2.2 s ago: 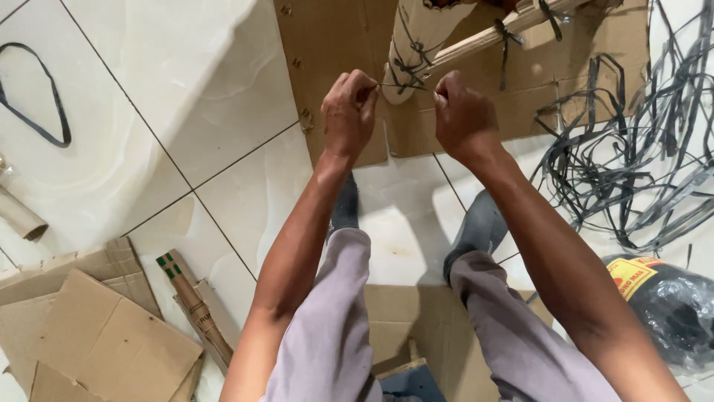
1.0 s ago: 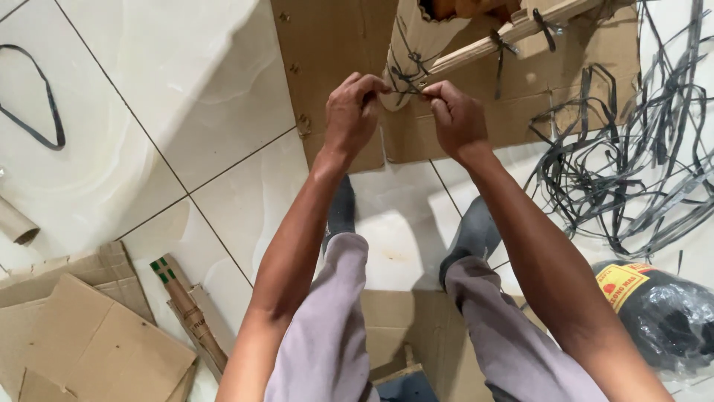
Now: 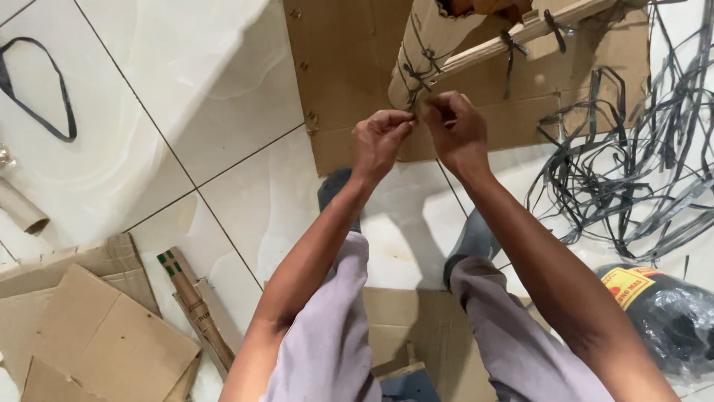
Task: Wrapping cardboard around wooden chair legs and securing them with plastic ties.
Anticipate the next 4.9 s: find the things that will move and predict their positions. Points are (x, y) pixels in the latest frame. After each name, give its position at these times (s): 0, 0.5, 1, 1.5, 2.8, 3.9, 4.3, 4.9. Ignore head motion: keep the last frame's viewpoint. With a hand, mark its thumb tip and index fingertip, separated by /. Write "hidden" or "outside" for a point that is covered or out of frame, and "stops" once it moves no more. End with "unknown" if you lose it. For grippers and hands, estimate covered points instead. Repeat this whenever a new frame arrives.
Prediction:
left hand: (410, 122)/(411, 116) (409, 129)/(411, 120) (398, 107)/(402, 99) (405, 99)/(408, 102) (406, 105)/(405, 94) (402, 95)/(399, 90) (405, 94)/(402, 93) (407, 118)/(405, 115)
right hand: (423, 108)/(431, 104) (416, 108)/(420, 102) (420, 110)/(418, 101) (418, 104)/(425, 99) (420, 105)/(419, 98) (426, 99)/(427, 106) (428, 94)/(427, 101) (413, 134)/(414, 128)

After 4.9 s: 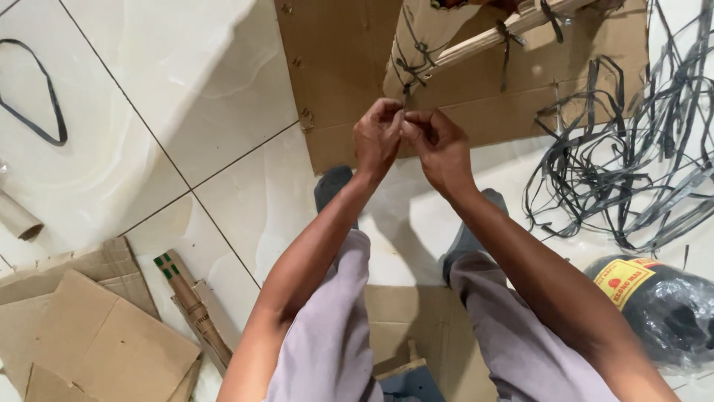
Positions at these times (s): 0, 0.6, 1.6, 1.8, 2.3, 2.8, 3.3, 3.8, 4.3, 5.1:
short black plastic tie: (406, 93) (451, 111) (451, 111) (451, 111) (451, 111) (451, 111) (451, 111) (451, 111) hidden hidden
long black plastic tie: hidden hidden (597, 180) (606, 175) (437, 195) (434, 189) (443, 182) (473, 171) (441, 153) (444, 140)
left hand: (402, 109)/(400, 107) (435, 177)/(434, 172) (442, 191)/(442, 185) (441, 190)/(442, 184) (436, 180)/(439, 185) (421, 172)/(423, 180) (446, 190)/(440, 189) (419, 143)/(416, 136) (412, 102)/(422, 96) (412, 100)/(413, 94)
right hand: (407, 126)/(409, 119) (489, 150)/(487, 143) (589, 177)/(597, 170) (598, 179)/(605, 166) (448, 216)/(446, 212) (461, 213)/(462, 215) (455, 178)/(450, 178) (477, 141)/(476, 142) (444, 130)/(448, 130) (455, 137)/(444, 120)

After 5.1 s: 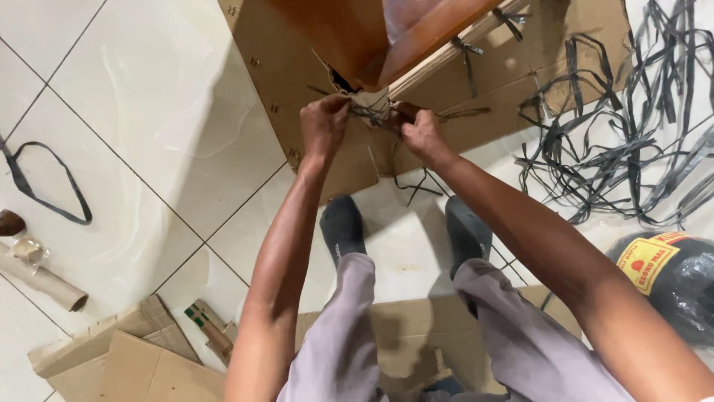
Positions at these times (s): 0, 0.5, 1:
long black plastic tie: (393, 132) (380, 131) (362, 137)
left hand: (347, 103)/(348, 97) (352, 134)/(350, 136) (361, 139)/(365, 139)
right hand: (403, 126)/(389, 111) (390, 132)/(392, 136) (367, 161)/(370, 159)

